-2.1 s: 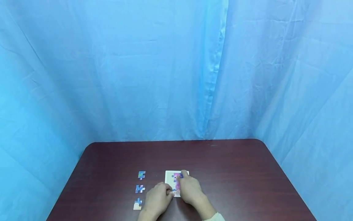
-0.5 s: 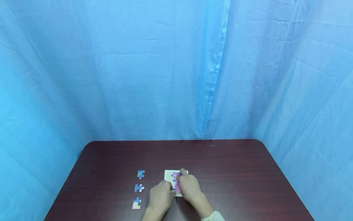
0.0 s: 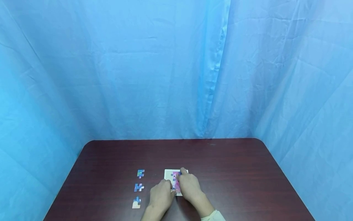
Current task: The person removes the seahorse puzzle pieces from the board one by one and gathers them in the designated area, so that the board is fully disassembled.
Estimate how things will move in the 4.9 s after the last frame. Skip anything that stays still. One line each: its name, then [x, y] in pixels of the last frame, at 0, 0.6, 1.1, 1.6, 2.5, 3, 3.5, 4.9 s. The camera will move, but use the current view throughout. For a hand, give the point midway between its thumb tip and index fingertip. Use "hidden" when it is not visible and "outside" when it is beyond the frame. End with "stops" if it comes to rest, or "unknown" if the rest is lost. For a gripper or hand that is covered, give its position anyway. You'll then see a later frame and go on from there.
pale pink and blue puzzle piece: [176, 190] [175, 190] [176, 190] [173, 191] [159, 195] [155, 201] [153, 203] [153, 205]
left hand: [176, 190] [178, 189] [177, 189] [173, 189] [162, 191] [156, 196] stops

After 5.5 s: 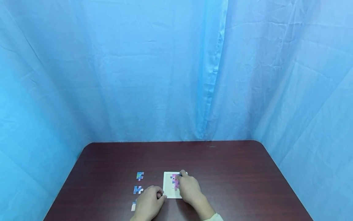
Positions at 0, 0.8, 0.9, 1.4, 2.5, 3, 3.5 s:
left hand: [167, 195] [175, 189] [175, 190] [177, 190] [177, 187] stops

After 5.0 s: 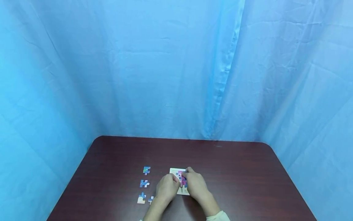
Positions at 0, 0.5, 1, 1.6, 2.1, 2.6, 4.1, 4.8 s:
pink seahorse body puzzle piece: [183, 182] [183, 181] [183, 181] [183, 180] [180, 179] [172, 180] [156, 183] [155, 184]
left hand: [180, 183] [181, 182] [182, 178] [185, 177] [183, 177] [176, 177] [160, 179] [158, 179]

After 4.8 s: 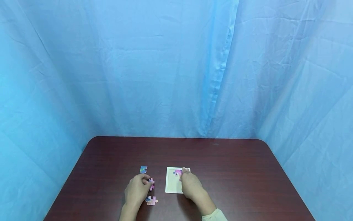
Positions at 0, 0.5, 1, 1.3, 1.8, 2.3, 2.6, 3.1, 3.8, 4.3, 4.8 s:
pink seahorse head puzzle piece: [178, 173] [178, 173] [178, 173] [178, 173] [178, 173] [178, 173] [178, 173] [178, 173] [177, 172] [167, 168] [156, 169]
left hand: [155, 178] [153, 179] [155, 180] [160, 181] [174, 177] [179, 177] [179, 175] [178, 172] [176, 173] [166, 169] [154, 168]

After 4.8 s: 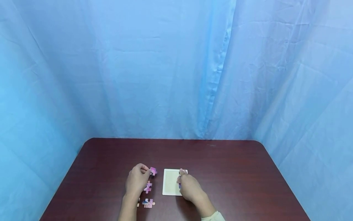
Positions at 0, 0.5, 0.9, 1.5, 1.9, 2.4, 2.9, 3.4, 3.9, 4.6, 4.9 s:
left hand: [151, 170] [149, 172] [148, 172] [151, 172] [168, 179] [181, 192] stops

